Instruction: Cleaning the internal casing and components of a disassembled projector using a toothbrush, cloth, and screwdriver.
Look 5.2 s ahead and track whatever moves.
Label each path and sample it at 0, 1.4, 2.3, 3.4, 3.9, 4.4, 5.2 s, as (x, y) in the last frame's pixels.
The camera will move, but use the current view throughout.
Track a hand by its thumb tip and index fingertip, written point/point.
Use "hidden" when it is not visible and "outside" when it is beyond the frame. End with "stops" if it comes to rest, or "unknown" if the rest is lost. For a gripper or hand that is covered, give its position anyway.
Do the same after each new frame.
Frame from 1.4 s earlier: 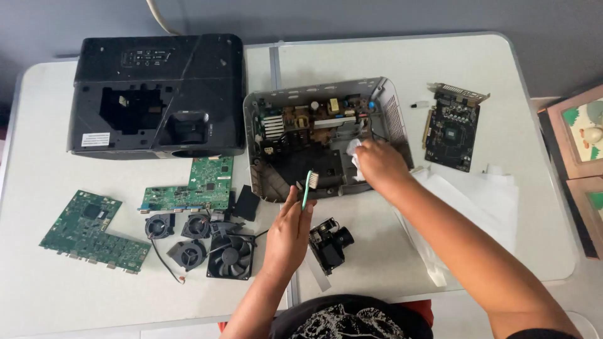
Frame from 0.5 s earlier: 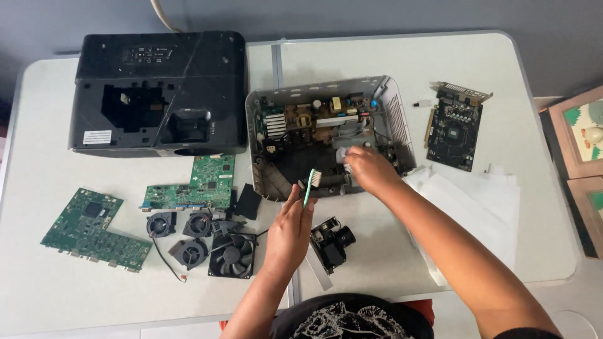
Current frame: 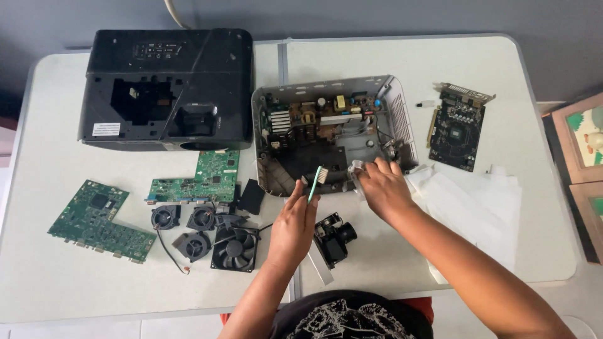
crumpled white wipe: (358, 172) (351, 164) (400, 166) (372, 214) (364, 193) (362, 180) hidden
right hand: (366, 182)/(361, 176) (359, 170)/(353, 170) (414, 166)/(411, 164) (379, 223)/(375, 215) (370, 188)/(368, 193) (367, 178)/(372, 173) (364, 170)/(362, 169)

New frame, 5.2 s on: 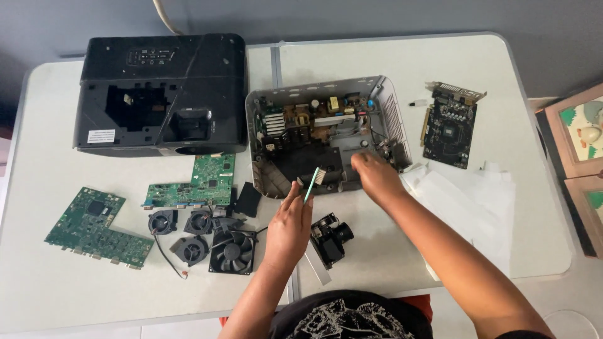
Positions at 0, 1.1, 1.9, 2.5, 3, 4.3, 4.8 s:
crumpled white wipe: hidden (346, 150) (374, 126) (338, 157) (343, 159) (360, 165) (349, 170)
right hand: (358, 171)/(356, 169) (350, 156)/(348, 152) (384, 119)/(376, 114) (344, 161)/(340, 163) (342, 172)/(348, 164) (363, 172)/(367, 176) (350, 172)/(351, 174)

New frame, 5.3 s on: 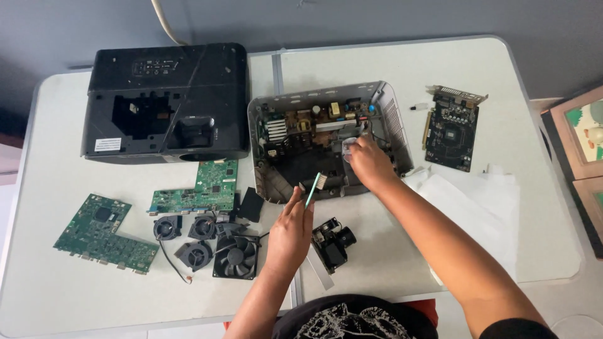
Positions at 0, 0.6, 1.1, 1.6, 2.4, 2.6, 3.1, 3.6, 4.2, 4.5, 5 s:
mint green toothbrush: (311, 194) (311, 192) (307, 191) (323, 241) (435, 208) (473, 185) (413, 192) (429, 177) (447, 157) (446, 155) (458, 165)
crumpled white wipe: (350, 149) (359, 150) (362, 171) (369, 215) stops
left hand: (314, 207)/(310, 205) (314, 207)/(310, 206) (313, 205)/(313, 203) (329, 239)/(340, 222) (322, 248)/(326, 227) (295, 265)/(286, 240) (331, 226)/(314, 191) (338, 226)/(329, 196) stops
right hand: (348, 157)/(349, 150) (364, 152)/(360, 148) (374, 170)/(368, 163) (367, 231)/(363, 222) (456, 234)/(458, 223) (503, 205)/(493, 197) (433, 198)/(426, 190) (452, 177)/(444, 175) (479, 145)/(467, 149) (478, 141)/(465, 147) (499, 159)/(486, 161)

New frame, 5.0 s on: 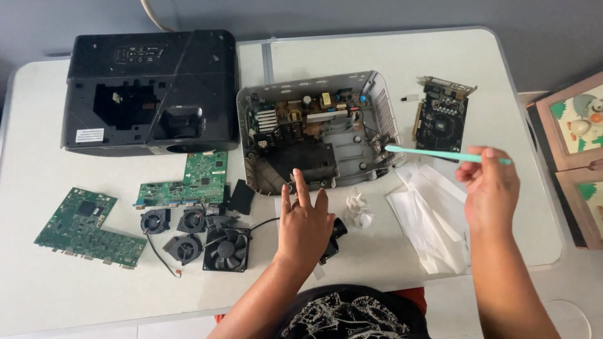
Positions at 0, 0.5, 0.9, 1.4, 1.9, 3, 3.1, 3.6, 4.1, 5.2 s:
mint green toothbrush: (449, 155) (430, 188) (414, 193) (407, 194) (411, 196) (383, 206) (368, 209) (409, 185) (410, 185) (397, 180)
right hand: (488, 149)/(476, 150) (443, 202)/(448, 198) (420, 209)/(422, 204) (409, 215)/(410, 205) (416, 216)/(416, 207) (383, 218)/(384, 210) (372, 221)/(371, 215) (418, 201)/(414, 194) (415, 197)/(412, 194) (402, 189)/(398, 183)

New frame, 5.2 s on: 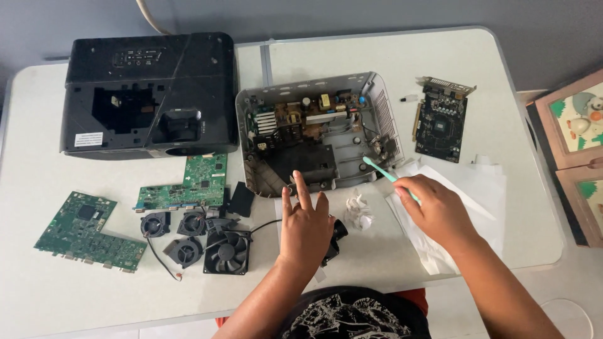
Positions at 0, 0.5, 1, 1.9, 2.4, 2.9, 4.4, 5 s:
mint green toothbrush: (396, 182) (420, 133) (431, 151) (419, 169) (416, 170) (426, 173) (386, 95) (388, 124)
left hand: (332, 221)/(320, 196) (332, 220)/(320, 195) (331, 220)/(321, 194) (334, 221)/(321, 197) (333, 221)/(320, 197) (331, 219)/(320, 196) (300, 262)/(296, 241) (293, 204)/(259, 181)
right hand: (400, 191)/(397, 185) (432, 133)/(426, 131) (452, 154)/(440, 152) (429, 174)/(420, 169) (425, 175)/(414, 170) (438, 184)/(430, 177) (394, 87)/(395, 93) (391, 127)/(393, 122)

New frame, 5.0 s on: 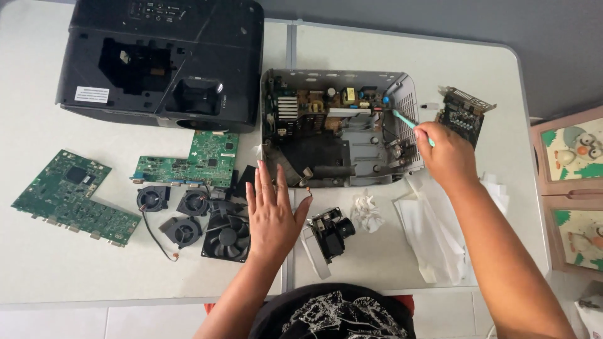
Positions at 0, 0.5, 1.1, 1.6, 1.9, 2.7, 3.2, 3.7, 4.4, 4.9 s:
mint green toothbrush: (415, 128) (419, 128) (419, 133) (418, 124) (417, 119) (440, 125) (481, 170) (480, 173) (480, 160) (421, 117)
crumpled white wipe: (367, 213) (367, 213) (367, 213) (367, 213) (367, 213) (366, 203) (380, 156) (351, 152) (370, 133) (331, 177)
left hand: (313, 197)/(280, 167) (340, 210)/(328, 168) (322, 217)/(300, 181) (313, 215)/(286, 178) (307, 212)/(278, 174) (370, 231)/(379, 214) (379, 166)/(384, 164) (374, 171)/(376, 159) (372, 152)/(379, 161) (329, 202)/(339, 185)
right hand: (417, 132)/(420, 127) (428, 136)/(426, 132) (428, 141)/(425, 138) (423, 140)/(420, 133) (421, 132)/(420, 125) (460, 139)/(448, 133) (515, 190)/(496, 185) (511, 191)/(493, 185) (503, 178)/(490, 170) (425, 134)/(424, 123)

